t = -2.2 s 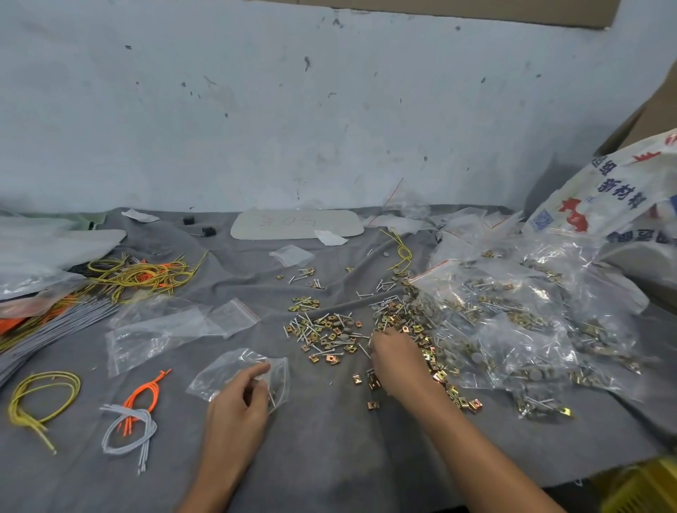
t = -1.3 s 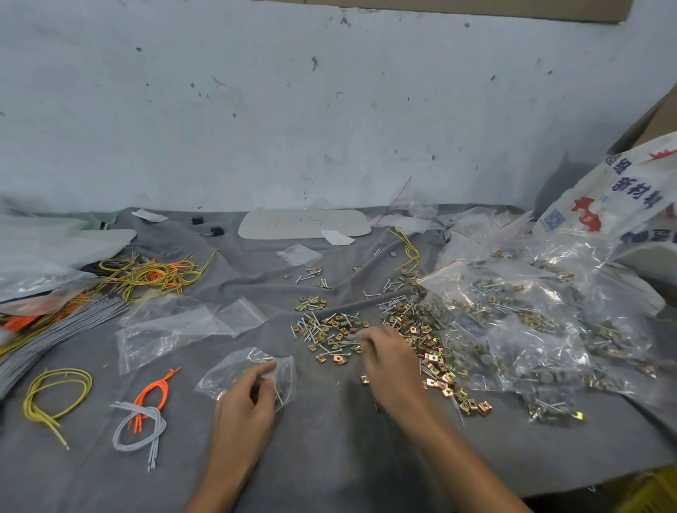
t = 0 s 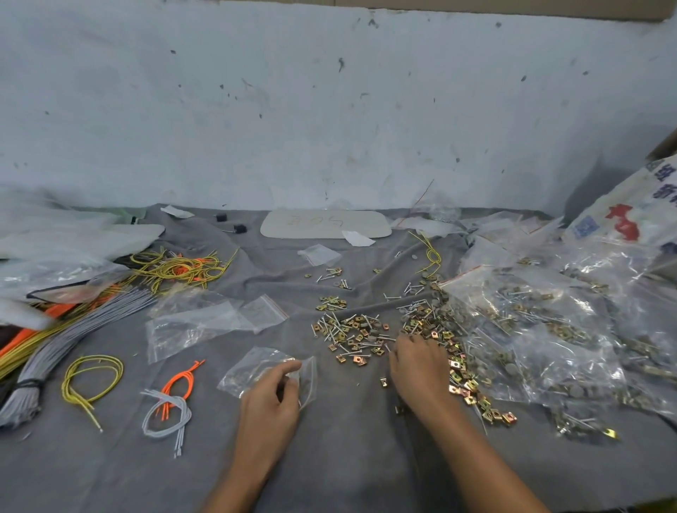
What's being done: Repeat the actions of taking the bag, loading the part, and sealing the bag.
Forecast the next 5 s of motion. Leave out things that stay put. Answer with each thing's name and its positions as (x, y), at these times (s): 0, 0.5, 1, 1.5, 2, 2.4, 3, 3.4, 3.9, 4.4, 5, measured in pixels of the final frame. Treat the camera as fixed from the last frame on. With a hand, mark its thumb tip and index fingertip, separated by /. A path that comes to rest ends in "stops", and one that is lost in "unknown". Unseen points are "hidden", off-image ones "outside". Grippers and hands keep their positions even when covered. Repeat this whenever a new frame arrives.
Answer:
silver screw: hidden hidden hidden hidden hidden hidden (318, 385) (319, 381) (321, 376) (324, 377) (350, 354)
right hand: (396, 345)/(397, 342) (320, 376)/(322, 386) (308, 391)/(301, 386) (372, 336)/(366, 334) (375, 342)/(379, 330) (359, 330)/(363, 340) (314, 384)/(315, 387) (310, 391)/(300, 384) (332, 376)/(318, 361) (336, 376)/(322, 368) (352, 373)/(341, 361)

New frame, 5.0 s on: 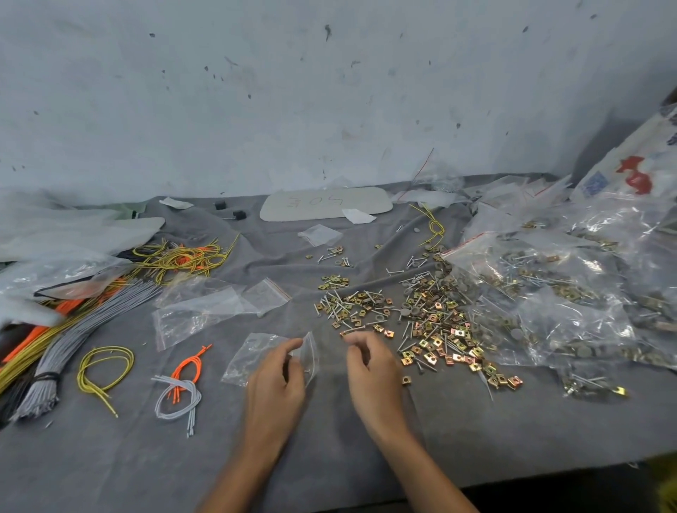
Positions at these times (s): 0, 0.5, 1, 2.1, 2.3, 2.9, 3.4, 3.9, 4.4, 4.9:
silver screw: (352, 330) (356, 345) stops
right hand: (355, 347)/(344, 337) (385, 307)/(380, 303) (375, 298)/(374, 296) (385, 303)/(387, 301) (381, 300)/(377, 302) (313, 362)/(313, 361) (311, 372)/(307, 371) (340, 295)/(335, 296) (340, 257)/(337, 263) (323, 307)/(323, 304)

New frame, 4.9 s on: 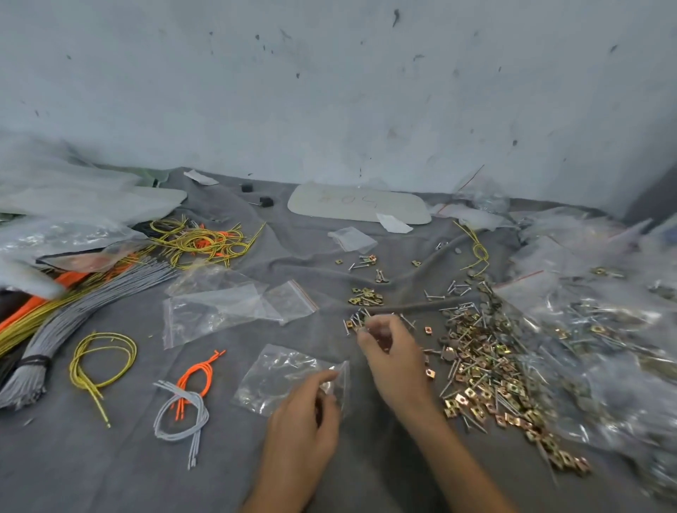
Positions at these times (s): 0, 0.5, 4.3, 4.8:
right hand: (361, 332)/(364, 329) (338, 403)/(345, 402) unknown

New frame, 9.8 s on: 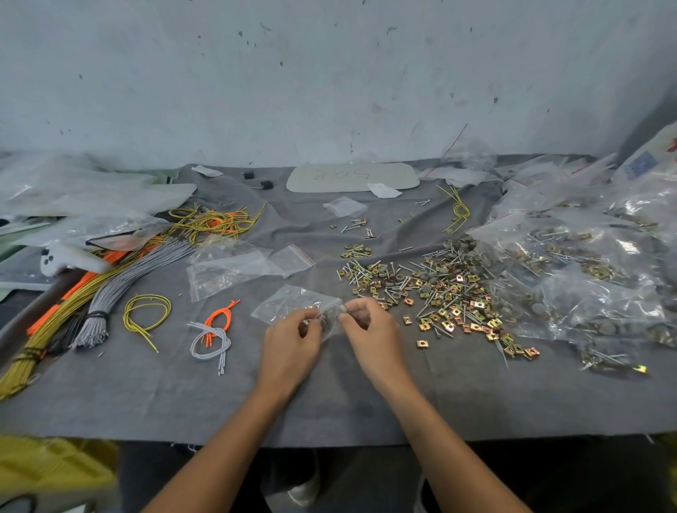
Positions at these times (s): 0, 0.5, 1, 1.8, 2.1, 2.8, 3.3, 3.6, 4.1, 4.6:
left hand: (317, 318)/(323, 315) (315, 323)/(323, 315) (312, 320)/(320, 312) (312, 322)/(321, 312) (315, 321)/(324, 314) (313, 322)/(324, 316) (312, 320)/(319, 312) (312, 321)/(319, 314) (318, 336)/(320, 326) (306, 316)/(307, 319)
right hand: (342, 314)/(344, 312) (324, 332)/(321, 323) (340, 315)/(345, 319) (342, 325)/(329, 314) (402, 290)/(396, 291) (368, 288)/(367, 293) (325, 321)/(329, 324) (328, 322)/(323, 320) (347, 319)/(337, 311) (357, 313)/(347, 307)

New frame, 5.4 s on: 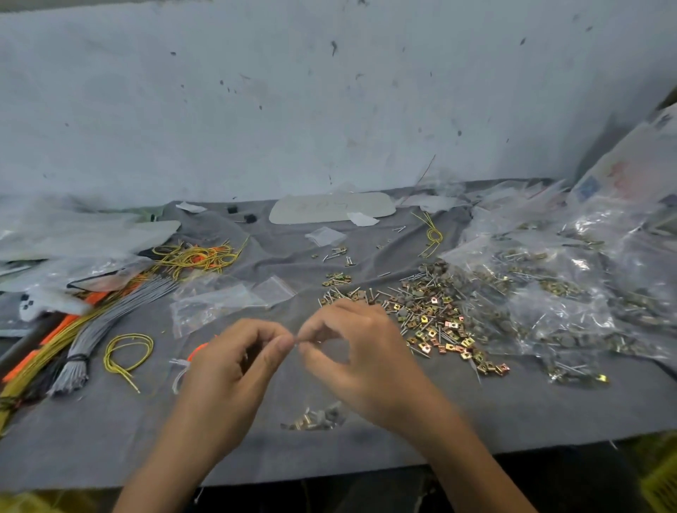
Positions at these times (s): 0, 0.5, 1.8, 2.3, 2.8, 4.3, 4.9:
clear zip bag: (315, 389) (321, 420) (304, 418) (355, 425) (375, 429) hidden hidden
left hand: (287, 342)/(289, 350) (303, 374)/(307, 372) (284, 376)/(286, 376) (309, 369)/(309, 364) (334, 381)/(335, 372) unknown
right hand: (297, 347)/(300, 342) (310, 371)/(322, 371) (293, 388)/(297, 349) (408, 386)/(410, 384) (417, 390)/(430, 401) unknown

